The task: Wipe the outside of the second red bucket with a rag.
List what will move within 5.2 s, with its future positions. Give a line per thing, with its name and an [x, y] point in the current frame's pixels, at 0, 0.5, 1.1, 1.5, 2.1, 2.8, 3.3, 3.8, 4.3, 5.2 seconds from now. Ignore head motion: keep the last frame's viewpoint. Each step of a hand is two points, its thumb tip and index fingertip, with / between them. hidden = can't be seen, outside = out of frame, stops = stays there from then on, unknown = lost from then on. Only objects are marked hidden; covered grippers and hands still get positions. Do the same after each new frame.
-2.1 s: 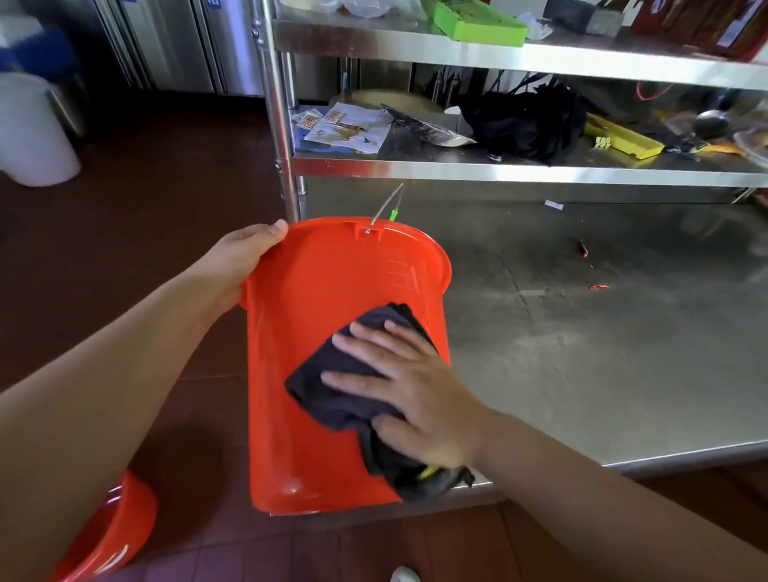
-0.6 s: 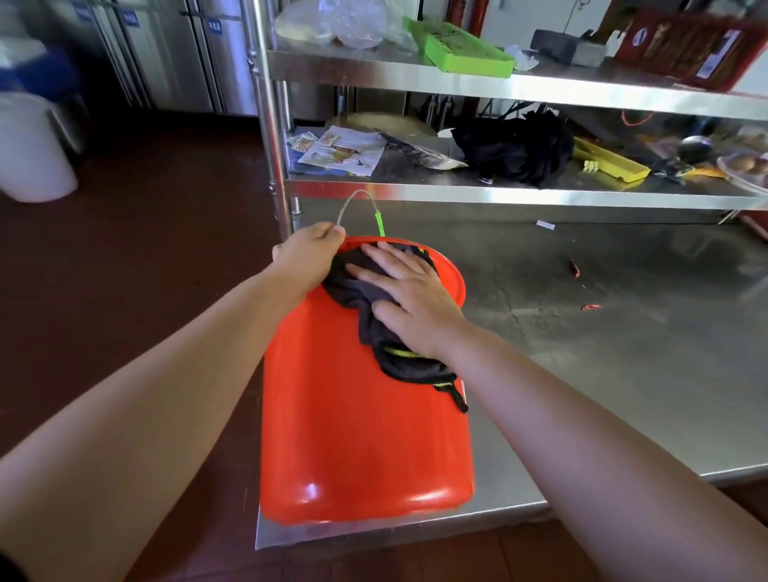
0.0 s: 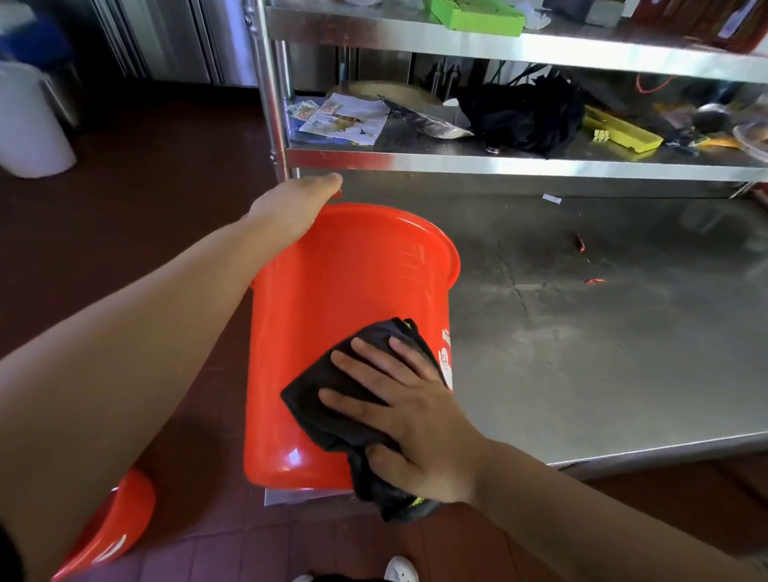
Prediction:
red plastic bucket: [348, 342] [363, 342] [360, 335] [366, 341] [349, 347] [330, 348] [336, 355] [329, 353] [345, 348] [333, 349]
dark gray and yellow rag: [366, 410] [379, 273] [394, 407] [393, 350] [386, 364] [353, 307] [353, 323] [380, 381] [355, 283] [360, 310]
left hand: [335, 181]/[340, 193] [311, 199]/[318, 219] [294, 209]/[316, 191] [353, 194]/[341, 207] [292, 214]/[299, 227] [310, 198]/[308, 215] [268, 214]/[275, 239] [270, 213]/[276, 234] [255, 223]/[259, 249] [329, 189]/[313, 221]
right hand: [367, 436]/[324, 387] [372, 259]/[343, 224] [401, 432]/[355, 380] [385, 348]/[347, 307] [382, 369]/[342, 324] [349, 305]/[309, 267] [351, 318]/[310, 280] [386, 388]/[338, 342] [346, 281]/[308, 247] [364, 317]/[319, 279]

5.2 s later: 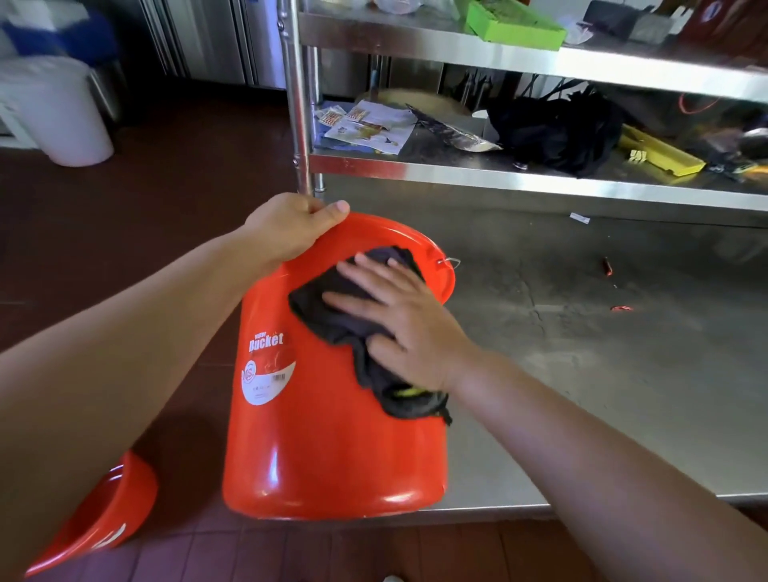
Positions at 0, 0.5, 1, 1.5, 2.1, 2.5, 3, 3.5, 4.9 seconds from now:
red plastic bucket: [340, 366] [385, 357] [370, 356] [375, 370] [364, 369] [359, 370] [349, 368] [336, 364] [373, 355]
dark gray and yellow rag: [370, 330] [409, 362] [396, 400] [383, 320] [384, 412] [371, 301] [381, 431] [359, 375] [396, 322]
left hand: [347, 201]/[329, 232] [334, 219]/[340, 229] [359, 209]/[364, 212] [324, 226]/[335, 229] [337, 224]/[326, 235] [309, 217]/[289, 235] [280, 227]/[253, 225] [324, 205]/[329, 208] [302, 238]/[315, 261]
right hand: [373, 338]/[330, 294] [409, 372]/[364, 330] [395, 420]/[347, 376] [369, 315]/[332, 278] [385, 430]/[333, 386] [361, 292]/[324, 258] [382, 442]/[341, 391] [356, 384]/[312, 336] [381, 308]/[350, 267]

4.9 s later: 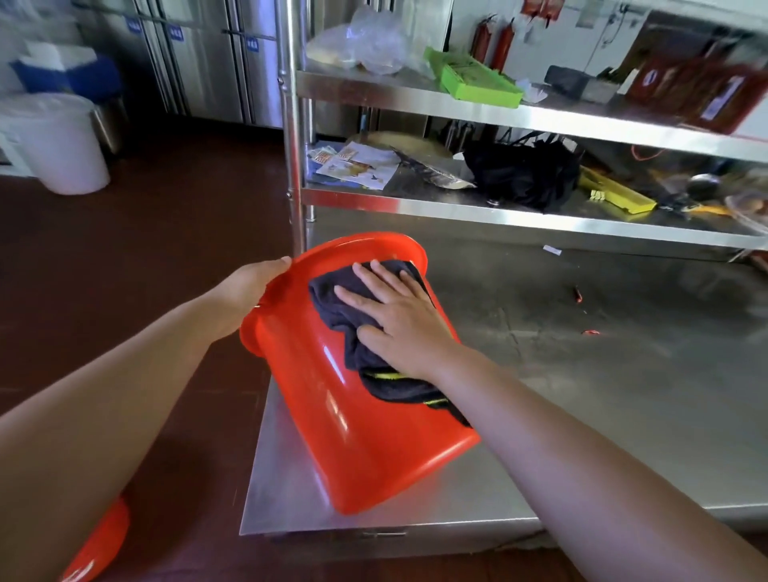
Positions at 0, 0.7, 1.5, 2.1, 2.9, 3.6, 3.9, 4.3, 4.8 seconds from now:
red plastic bucket: [354, 366] [368, 360] [335, 373] [330, 370] [300, 365] [296, 379] [301, 375] [337, 363] [353, 351]
dark gray and yellow rag: [374, 334] [381, 416] [398, 321] [355, 334] [369, 361] [284, 352] [322, 324] [408, 308] [404, 360]
left hand: [292, 260]/[303, 280] [334, 226]/[336, 236] [262, 245]/[271, 263] [260, 258]/[267, 275] [267, 260]/[262, 278] [223, 249]/[221, 296] [223, 257]/[209, 302] [278, 283]/[263, 283] [359, 255]/[342, 252]
right hand: [361, 321]/[334, 285] [345, 435]/[340, 367] [388, 293]/[387, 258] [319, 324]/[328, 269] [356, 337]/[357, 289] [240, 353]/[240, 295] [302, 314]/[284, 264] [389, 296]/[380, 264] [377, 365]/[364, 308]

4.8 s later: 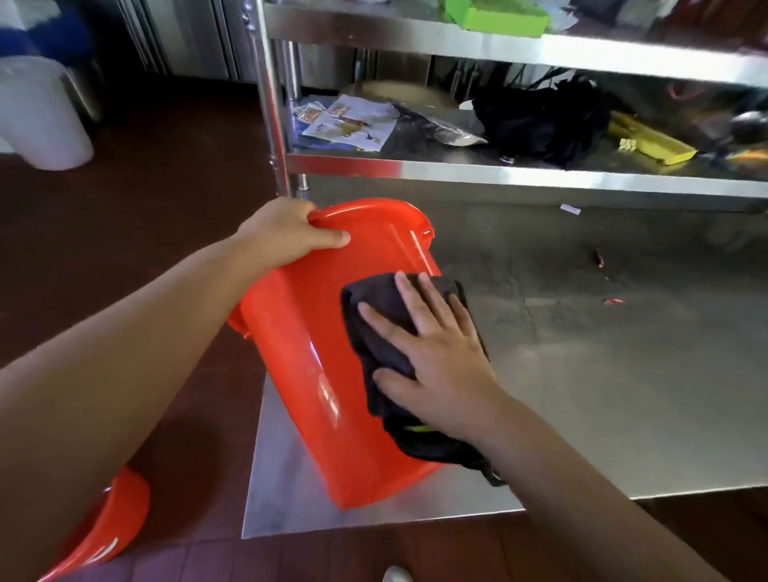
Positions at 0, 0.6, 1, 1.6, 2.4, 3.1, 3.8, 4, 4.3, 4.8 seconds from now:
red plastic bucket: [350, 348] [313, 352] [295, 368] [297, 387] [332, 371] [307, 386] [343, 358] [342, 356] [309, 363] [324, 354]
dark gray and yellow rag: [408, 366] [413, 389] [429, 394] [301, 354] [378, 319] [364, 310] [374, 403] [390, 421] [423, 414] [441, 407]
left hand: [351, 236]/[331, 232] [259, 244]/[252, 258] [164, 276]/[190, 272] [200, 235]/[207, 274] [231, 240]/[259, 234] [232, 260]/[206, 269] [352, 224]/[309, 231] [369, 220]/[326, 225] [334, 227]/[293, 235] [337, 259]/[304, 232]
right hand: [375, 374]/[358, 305] [412, 383]/[401, 318] [413, 367]/[402, 327] [259, 367]/[217, 316] [349, 291]/[332, 234] [335, 285]/[324, 237] [331, 427]/[311, 353] [375, 460]/[339, 392] [435, 423]/[420, 353] [456, 367]/[439, 342]

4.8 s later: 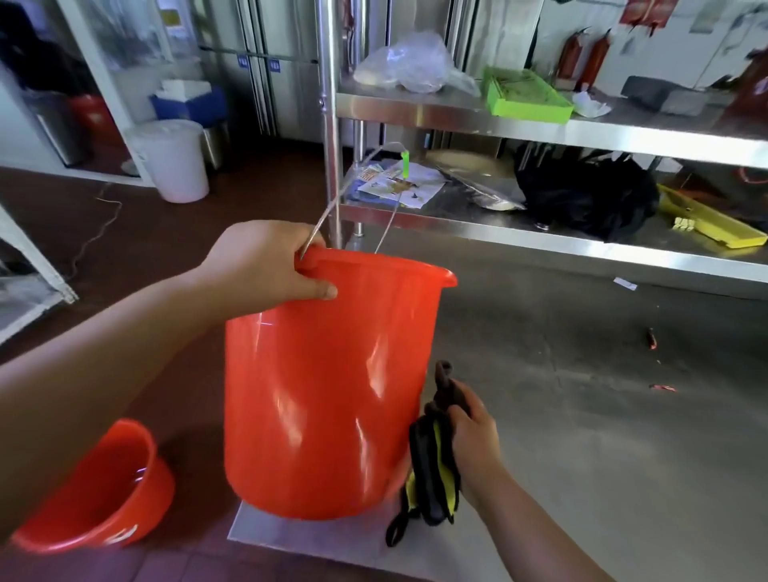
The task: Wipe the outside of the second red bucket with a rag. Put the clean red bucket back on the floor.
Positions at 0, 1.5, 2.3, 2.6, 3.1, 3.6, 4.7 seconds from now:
red plastic bucket: [330, 378] [324, 289] [324, 289] [331, 290] [223, 268] [193, 308] [278, 365]
dark gray and yellow rag: [434, 456] [391, 496] [414, 502] [414, 502] [414, 502] [414, 502] hidden
left hand: [336, 288]/[315, 263] [365, 485]/[376, 470] [285, 385]/[292, 393] [198, 280]/[216, 295] [119, 254]/[110, 254] [126, 301]/[126, 300] [242, 384]/[249, 375]
right hand: [447, 413]/[434, 385] [438, 494]/[435, 474] [455, 374]/[448, 378] [391, 277]/[408, 293] [250, 262]/[267, 270] [210, 326]/[222, 330] [297, 401]/[301, 399]

